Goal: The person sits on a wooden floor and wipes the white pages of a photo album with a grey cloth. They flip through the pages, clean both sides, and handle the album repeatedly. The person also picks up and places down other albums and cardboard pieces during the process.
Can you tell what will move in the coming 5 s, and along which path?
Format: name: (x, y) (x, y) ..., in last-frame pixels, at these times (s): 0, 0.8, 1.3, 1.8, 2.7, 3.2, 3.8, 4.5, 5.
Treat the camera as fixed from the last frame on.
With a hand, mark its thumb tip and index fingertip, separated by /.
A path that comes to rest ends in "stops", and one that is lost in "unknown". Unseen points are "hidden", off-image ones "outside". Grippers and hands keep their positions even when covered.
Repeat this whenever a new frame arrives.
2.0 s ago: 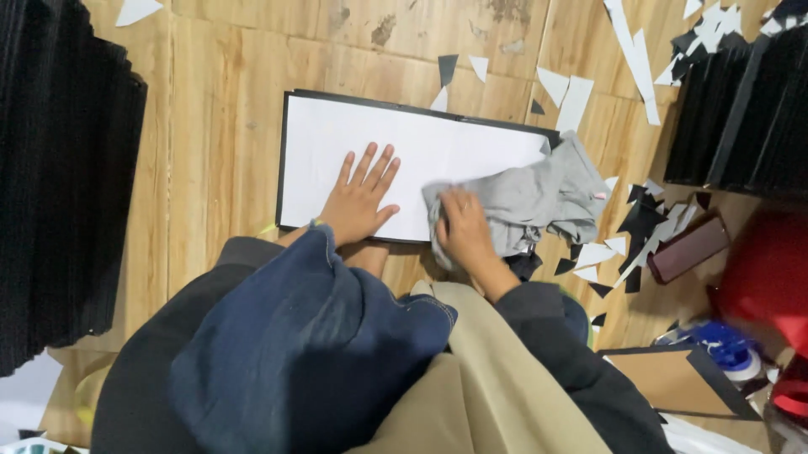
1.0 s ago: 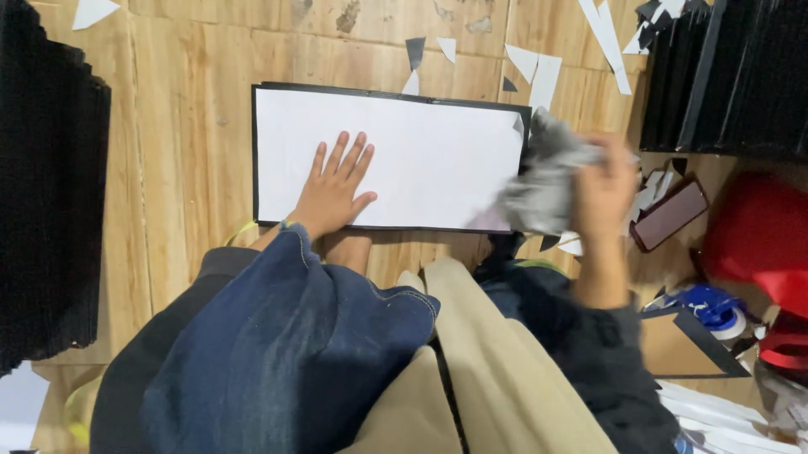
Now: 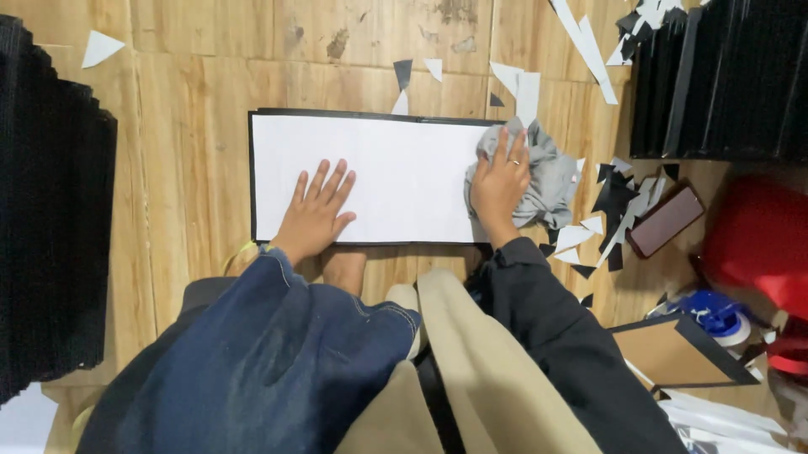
grey cloth: (535, 177) (457, 181) (473, 177) (482, 187) (464, 168) (464, 199) (451, 175) (491, 177) (531, 189)
left hand: (356, 213)/(354, 174) (334, 201)/(330, 166) (334, 208)/(331, 173) (321, 198)/(302, 164) (272, 173)/(248, 186) (271, 173)/(244, 186) (243, 167)/(247, 182) stops
right hand: (485, 161)/(506, 131) (377, 211)/(370, 184) (386, 219)/(382, 205) (392, 223)/(383, 212) (358, 179)/(337, 156) (360, 263)/(340, 254) (336, 177)/(319, 150) (415, 158)/(411, 125) (492, 160)/(498, 129)

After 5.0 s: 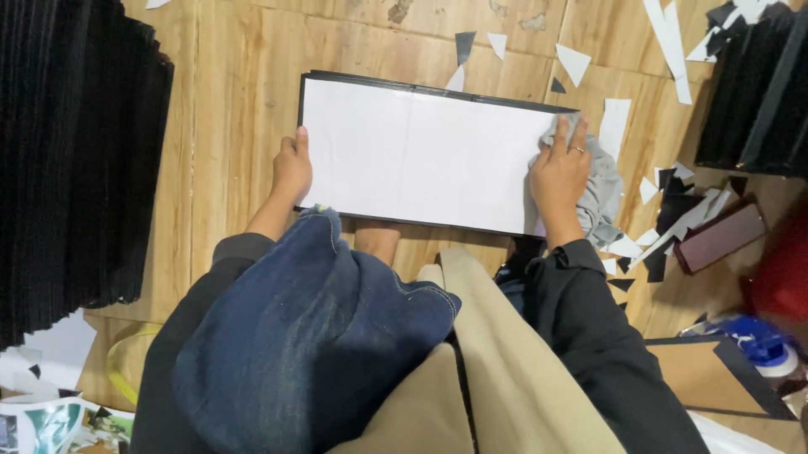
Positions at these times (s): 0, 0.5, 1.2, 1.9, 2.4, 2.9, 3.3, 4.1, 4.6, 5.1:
grey cloth: (588, 187) (553, 149) (468, 171) (479, 172) (525, 174) (538, 178) (535, 190) (539, 178) (524, 178) (580, 185)
left hand: (302, 130)/(300, 147) (296, 122)/(295, 137) (289, 143)/(298, 147) (291, 144)/(292, 149) (290, 144)/(286, 147) (327, 150)/(301, 145) stops
right hand: (550, 151)/(562, 119) (473, 93)/(493, 67) (328, 228)/(303, 216) (347, 225)/(320, 210) (446, 223)/(440, 217) (432, 180)/(424, 146) (449, 218)/(445, 197) (446, 204)/(440, 196) (404, 188)/(404, 150) (525, 148)/(545, 112)

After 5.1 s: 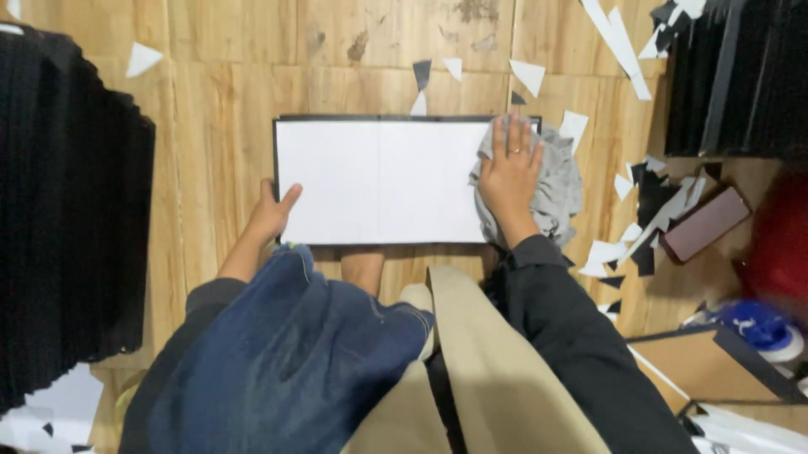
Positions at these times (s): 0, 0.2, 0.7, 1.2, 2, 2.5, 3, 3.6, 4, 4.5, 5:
grey cloth: (543, 187) (564, 202) (540, 205) (532, 219) (527, 208) (534, 225) (539, 233) (566, 210) (604, 177) (596, 178) (596, 178)
left hand: (299, 184)/(273, 184) (300, 182)/(277, 182) (354, 209)/(348, 169) (364, 253)/(397, 200) (365, 253)/(399, 199) (365, 252)/(400, 202) (367, 251)/(399, 201) (371, 251)/(401, 199) (372, 252)/(400, 200) (383, 239)/(386, 187) (287, 175)/(272, 147)
right hand: (486, 157)/(497, 121) (522, 174)/(537, 148) (470, 198)/(458, 169) (457, 253)/(435, 258) (438, 182)/(433, 173) (439, 248)/(433, 244) (525, 217)/(521, 213) (566, 212)/(618, 191) (564, 200)/(594, 189) (590, 190)/(627, 175) (525, 186)/(548, 178)

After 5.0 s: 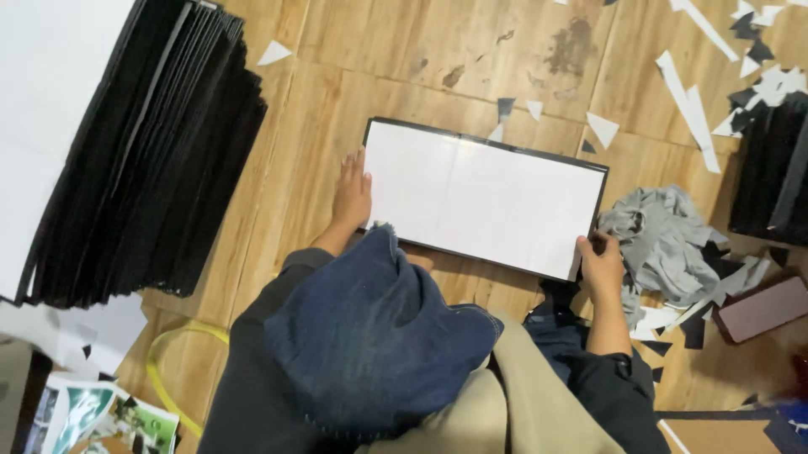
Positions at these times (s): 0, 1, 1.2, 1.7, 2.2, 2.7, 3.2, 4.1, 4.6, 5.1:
grey cloth: (659, 245) (659, 245) (659, 245) (659, 245) (659, 245) (659, 245) (659, 245) (586, 221) (600, 227) (598, 236)
left hand: (368, 176)/(362, 150) (385, 191)/(374, 114) (384, 185)/(385, 121) (390, 143)/(383, 125) (374, 124)/(365, 128) (350, 153)/(351, 158) (389, 180)/(358, 160) (437, 254)/(451, 194) stops
right hand: (581, 236)/(603, 233) (579, 238)/(590, 241) (579, 239)/(584, 246) (581, 241)/(581, 248) (583, 242)/(580, 250) (581, 239)/(584, 248) (632, 240)/(662, 223) (512, 244)/(501, 226) (534, 225)/(539, 206) (527, 250)/(531, 232)

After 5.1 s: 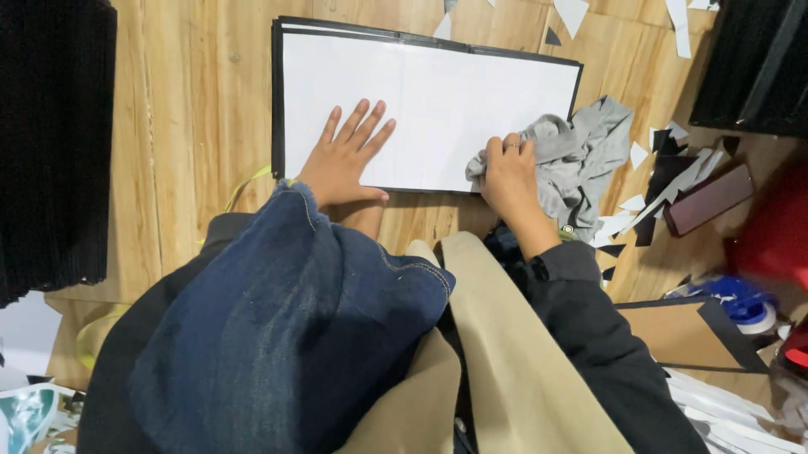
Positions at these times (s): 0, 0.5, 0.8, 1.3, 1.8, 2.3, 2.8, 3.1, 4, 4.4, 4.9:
grey cloth: (568, 159) (570, 168) (578, 160) (583, 160) (584, 172) (582, 178) (576, 185) (574, 184) (566, 189) (578, 187) (619, 177)
left hand: (389, 197)/(396, 123) (389, 198)/(395, 125) (390, 198)/(395, 124) (389, 196)/(395, 124) (387, 198)/(393, 125) (385, 204)/(392, 126) (384, 202)/(390, 127) (384, 201)/(390, 127) (334, 135)/(330, 95) (294, 113)/(261, 86) (294, 113)/(265, 105)
right hand: (488, 177)/(493, 158) (488, 206)/(489, 187) (545, 164)/(561, 155) (516, 167)/(527, 152) (509, 198)/(519, 185) (511, 160)/(528, 151) (498, 183)/(515, 170) (501, 193)/(515, 181) (542, 159)/(562, 156) (569, 155)/(577, 154) (663, 196)/(714, 189)

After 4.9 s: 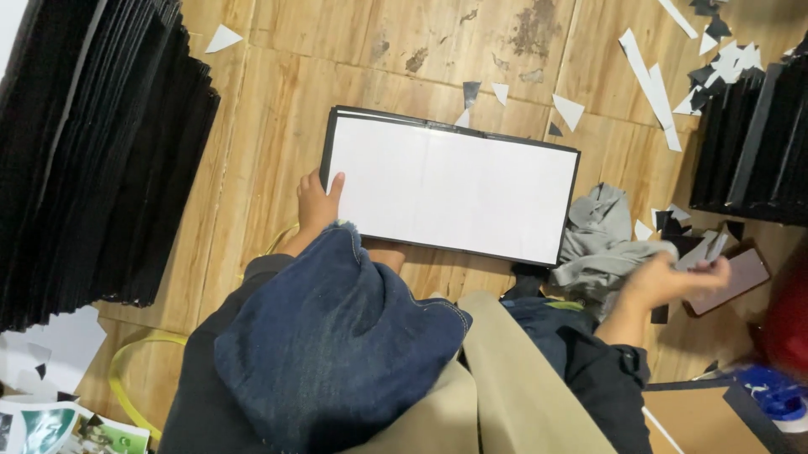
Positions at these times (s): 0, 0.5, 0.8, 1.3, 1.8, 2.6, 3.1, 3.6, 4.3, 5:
black album cover with white lining: (449, 189) (452, 186) (452, 186) (457, 192) (452, 184) (486, 185) (481, 181) (447, 179) (442, 181) (443, 186)
left hand: (340, 174)/(318, 167) (342, 173)/(317, 159) (333, 147)/(325, 135) (332, 139)/(329, 142) (338, 127)/(330, 108) (420, 237)/(449, 215) (426, 230)/(449, 198) (299, 162)/(298, 158) (318, 177)/(308, 170) (335, 155)/(320, 172)
right hand: (667, 265)/(712, 259) (575, 217)/(591, 205) (561, 225)/(578, 213) (568, 223)/(583, 213) (608, 217)/(579, 204) (573, 211)/(563, 205) (558, 215)/(553, 206) (553, 218)/(551, 210) (551, 223)/(565, 219) (553, 203)/(564, 218)

